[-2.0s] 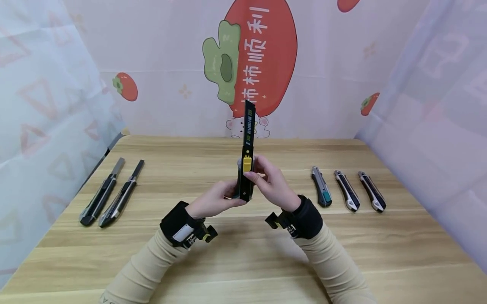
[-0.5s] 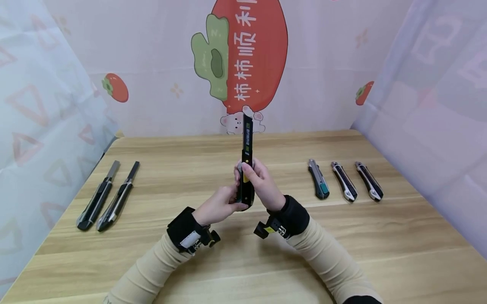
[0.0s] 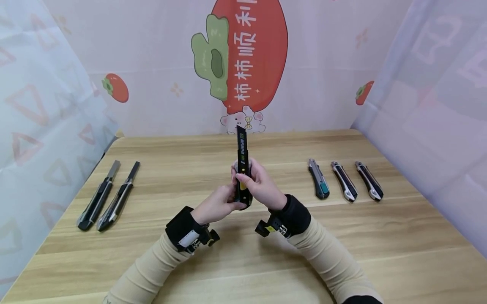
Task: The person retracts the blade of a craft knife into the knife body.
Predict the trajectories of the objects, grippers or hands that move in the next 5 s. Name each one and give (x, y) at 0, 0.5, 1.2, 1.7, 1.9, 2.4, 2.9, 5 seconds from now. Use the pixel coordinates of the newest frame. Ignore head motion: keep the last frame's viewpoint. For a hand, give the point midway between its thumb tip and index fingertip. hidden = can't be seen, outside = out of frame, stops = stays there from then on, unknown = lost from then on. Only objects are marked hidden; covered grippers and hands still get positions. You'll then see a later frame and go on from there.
black craft knife with yellow slider: (243, 171) (240, 163) (240, 170) (240, 171) (241, 166) (240, 160) (241, 166) (282, 170)
left hand: (243, 199) (241, 191) (240, 191) (241, 191) (240, 193) (239, 190) (238, 193) (181, 179)
right hand: (231, 171) (228, 167) (226, 175) (226, 176) (228, 168) (228, 167) (227, 172) (275, 168)

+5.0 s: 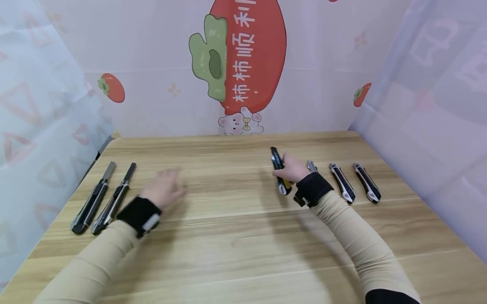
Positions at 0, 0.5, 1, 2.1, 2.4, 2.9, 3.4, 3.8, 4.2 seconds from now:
black craft knife with yellow slider: (280, 171) (296, 180) stops
black and silver craft knife: (111, 208) (115, 204) (114, 203) (153, 189) (165, 185) (224, 187) (239, 181) (242, 173) (236, 179)
left hand: (178, 181) (113, 198) (111, 199) unknown
right hand: (274, 170) (295, 174) (295, 175) (279, 164) (247, 169) (219, 173) (230, 169) (232, 164) (224, 172)

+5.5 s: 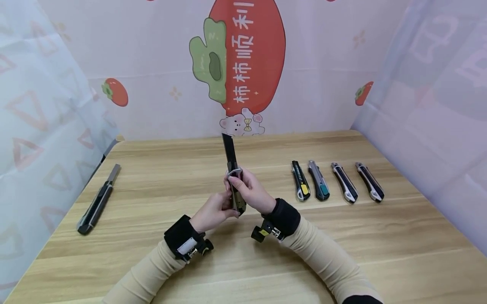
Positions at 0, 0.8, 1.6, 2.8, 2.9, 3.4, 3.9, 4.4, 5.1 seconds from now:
black and silver craft knife: (236, 187) (232, 185) (231, 186) (227, 182) (227, 181) (227, 182) (224, 180) (225, 179) (236, 190)
left hand: (237, 209) (235, 204) (231, 204) (230, 195) (229, 194) (228, 197) (227, 197) (229, 201) (238, 207)
right hand: (223, 180) (218, 180) (217, 191) (216, 185) (215, 185) (216, 189) (216, 188) (220, 178) (229, 186)

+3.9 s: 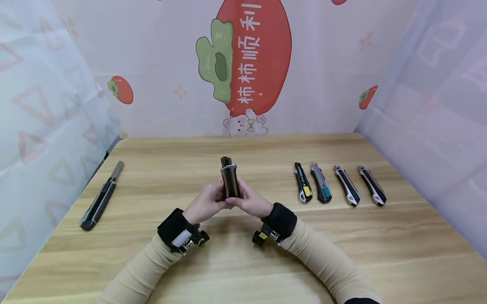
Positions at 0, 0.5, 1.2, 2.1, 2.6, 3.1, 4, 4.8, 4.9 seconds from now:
black and silver craft knife: (230, 180) (230, 178) (241, 190) (280, 176) stops
large black craft knife with gray trim: (99, 203) (99, 203) (99, 203) (99, 203) (100, 201) (100, 202) (109, 182) (225, 179) (227, 180)
left hand: (230, 197) (233, 200) (241, 207) (87, 186) (88, 200) (97, 203) (106, 186) (224, 183) (227, 185)
right hand: (220, 187) (224, 178) (233, 185) (275, 172) (275, 176) (275, 176) (270, 160) (223, 169) (225, 169)

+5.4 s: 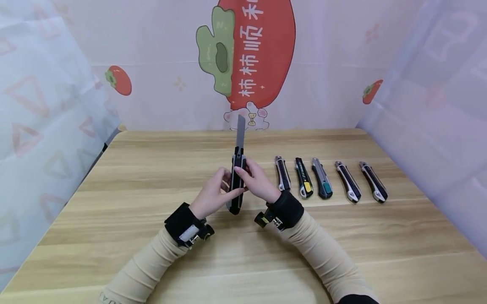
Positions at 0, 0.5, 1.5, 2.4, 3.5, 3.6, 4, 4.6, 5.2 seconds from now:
large black craft knife with gray trim: (237, 181) (237, 176) (237, 182) (236, 182) (231, 176) (232, 176) (231, 178) (231, 177) (224, 169)
left hand: (234, 185) (236, 194) (237, 196) (236, 196) (234, 189) (234, 191) (233, 193) (232, 195) (227, 189)
right hand: (232, 167) (230, 164) (227, 171) (225, 172) (219, 173) (219, 175) (219, 177) (219, 182) (216, 177)

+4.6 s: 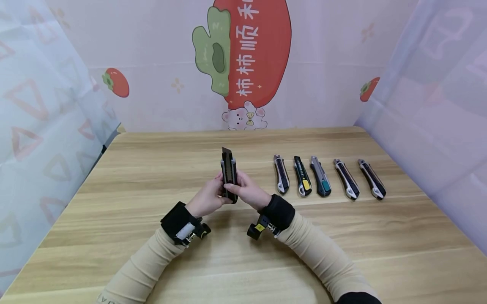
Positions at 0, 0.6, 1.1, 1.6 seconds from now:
large black craft knife with gray trim: (229, 177) (222, 170) stops

